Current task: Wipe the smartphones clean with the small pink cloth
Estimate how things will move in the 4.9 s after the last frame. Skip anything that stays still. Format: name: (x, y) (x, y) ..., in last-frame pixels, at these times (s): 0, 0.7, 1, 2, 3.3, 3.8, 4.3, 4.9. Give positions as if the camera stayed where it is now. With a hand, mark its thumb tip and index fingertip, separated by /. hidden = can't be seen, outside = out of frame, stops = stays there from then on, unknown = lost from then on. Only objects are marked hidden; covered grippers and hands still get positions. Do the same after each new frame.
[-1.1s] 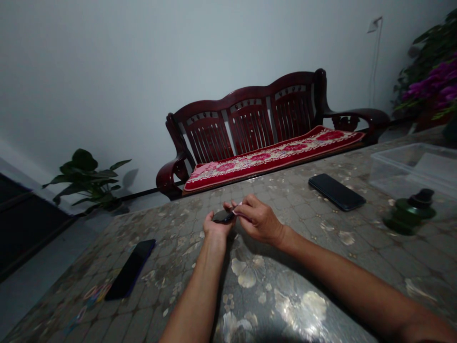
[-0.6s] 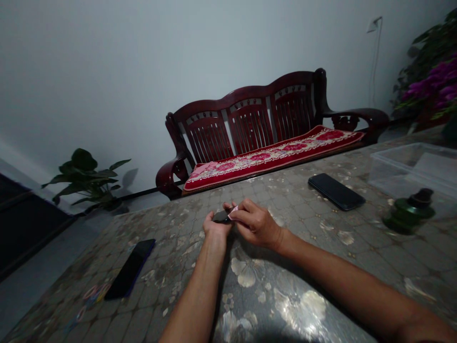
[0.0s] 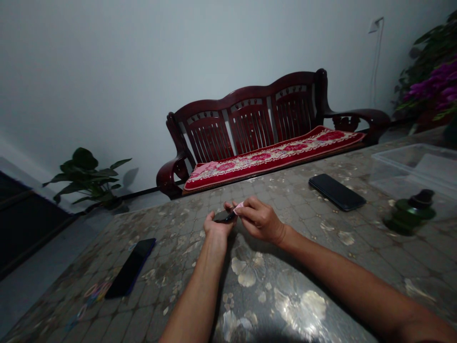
dark blue smartphone: (224, 216) (222, 217) (225, 218) (223, 214) (224, 213) (232, 217) (239, 221) (241, 220)
small pink cloth: (239, 207) (233, 213) (240, 206) (232, 217) (246, 206) (252, 213) (247, 226) (244, 229)
left hand: (215, 212)/(226, 204) (216, 212)/(226, 203) (217, 213)/(227, 204) (215, 206)/(221, 200) (213, 199)/(222, 196) unknown
right hand: (243, 215)/(233, 215) (239, 220)/(230, 219) (244, 215)/(234, 213) (240, 224)/(230, 223) (249, 213)/(242, 213) (250, 213)/(245, 215) (250, 228)/(244, 228) (249, 231)/(244, 231)

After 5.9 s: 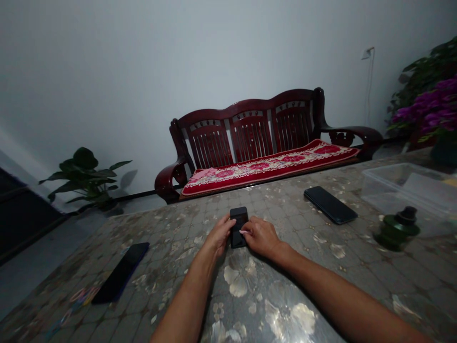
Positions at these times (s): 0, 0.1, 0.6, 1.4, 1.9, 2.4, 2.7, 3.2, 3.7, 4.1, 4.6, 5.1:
small pink cloth: (243, 232) (243, 234) (247, 225) (242, 225) (242, 221) (241, 215) (241, 210) (239, 210) (233, 211) (230, 211) (229, 214) (229, 219)
right hand: (243, 232)/(243, 233) (243, 233)/(242, 234) (246, 225)/(244, 226) (248, 227)/(241, 229) (247, 223)/(240, 224) (246, 217)/(240, 218) (244, 211)/(241, 211) (242, 210)/(240, 211) (236, 211)/(234, 213) (233, 211)/(230, 213) (233, 213)/(229, 215) (235, 219)/(230, 221)

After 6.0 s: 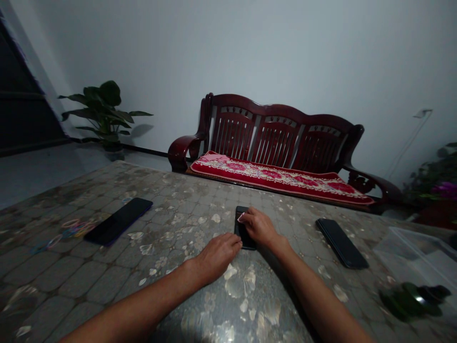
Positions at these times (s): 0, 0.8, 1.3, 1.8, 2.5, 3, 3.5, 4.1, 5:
small pink cloth: (241, 218) (247, 223) (249, 222) (250, 220) (246, 227) (244, 230) (248, 228) (252, 225) (255, 218)
left hand: (233, 249)/(242, 249) (232, 248)/(242, 248) (232, 249)/(243, 248) (232, 250)/(243, 248) (231, 251)/(244, 249) (229, 251)/(243, 248) (225, 228)/(240, 219) (232, 219)/(254, 213) (230, 246)/(225, 232)
right hand: (245, 223)/(239, 222) (253, 229)/(244, 227) (256, 227)/(247, 226) (255, 226)/(247, 224) (252, 232)/(243, 231) (251, 234)/(242, 233) (255, 233)/(246, 233) (258, 230)/(250, 230) (259, 222)/(253, 220)

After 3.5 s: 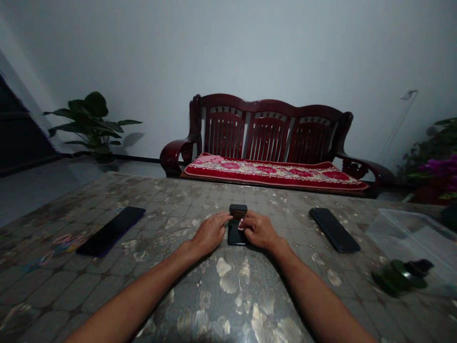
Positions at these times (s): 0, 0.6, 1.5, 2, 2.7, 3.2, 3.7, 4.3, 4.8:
dark blue smartphone: (237, 225) (238, 226) (233, 227) (240, 239) stops
small pink cloth: (241, 225) (245, 222) (249, 215) (251, 216) (245, 221) (247, 218) (243, 218) (240, 215) (240, 214)
left hand: (219, 227)/(233, 217) (227, 218)/(248, 210) (224, 245)/(219, 231) (229, 268)/(239, 255) (240, 265)/(247, 261) (239, 264)/(245, 261) stops
right hand: (248, 229)/(240, 230) (251, 226)/(243, 227) (253, 218)/(246, 216) (255, 218)/(247, 215) (249, 223)/(243, 223) (250, 221)/(245, 221) (247, 220)/(242, 221) (243, 217)/(238, 216) (244, 217)/(238, 216)

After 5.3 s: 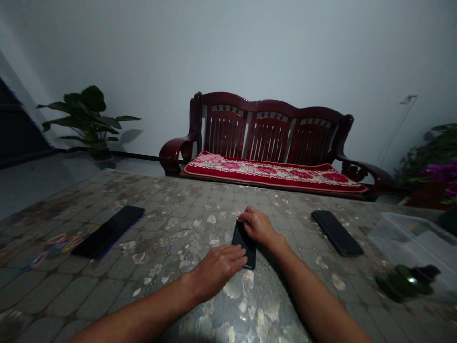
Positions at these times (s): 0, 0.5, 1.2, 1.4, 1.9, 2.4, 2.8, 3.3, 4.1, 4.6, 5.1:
small pink cloth: (239, 219) (237, 222) (239, 224) (243, 217) (249, 219) (255, 217) (253, 220) (252, 222) (251, 236) (254, 235) (257, 224)
left hand: (242, 265)/(248, 262) (242, 265)/(247, 263) (242, 265)/(246, 264) (242, 266)/(246, 264) (241, 264)/(247, 262) (242, 264)/(246, 262) (242, 265)/(247, 262) (233, 266)/(248, 222) (229, 257)/(252, 224) (234, 244)/(238, 219) (229, 240)/(236, 226)
right hand: (245, 222)/(237, 222) (245, 225)/(235, 225) (247, 228)/(236, 227) (250, 224)/(240, 222) (256, 226)/(245, 224) (259, 225)/(251, 222) (258, 228)/(249, 226) (258, 229)/(249, 227) (259, 242)/(248, 242) (261, 240)/(251, 239) (263, 229)/(255, 227)

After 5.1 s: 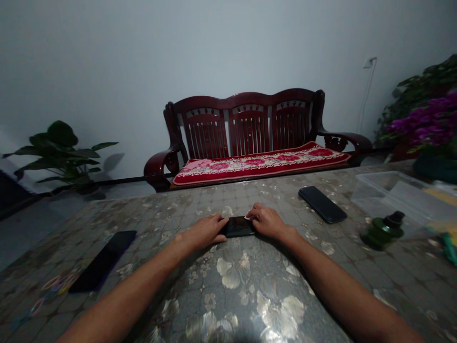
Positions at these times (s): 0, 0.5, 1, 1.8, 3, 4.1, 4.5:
dark blue smartphone: (236, 227) (240, 220) (235, 216) (233, 214) (237, 226) (244, 230) (246, 233)
small pink cloth: (248, 216) (252, 202) (244, 204) (237, 205) (248, 207) (248, 207) (247, 211)
left hand: (224, 238)/(229, 223) (226, 228)/(229, 223) (228, 222)/(229, 221) (230, 220)/(229, 222) (233, 226)/(230, 229) (234, 251)/(240, 239) (240, 255)/(245, 241)
right hand: (254, 219)/(246, 220) (258, 210)/(247, 206) (248, 215)/(240, 211) (243, 215)/(234, 210) (253, 211)/(245, 208) (254, 212)/(245, 210) (253, 216)/(245, 216)

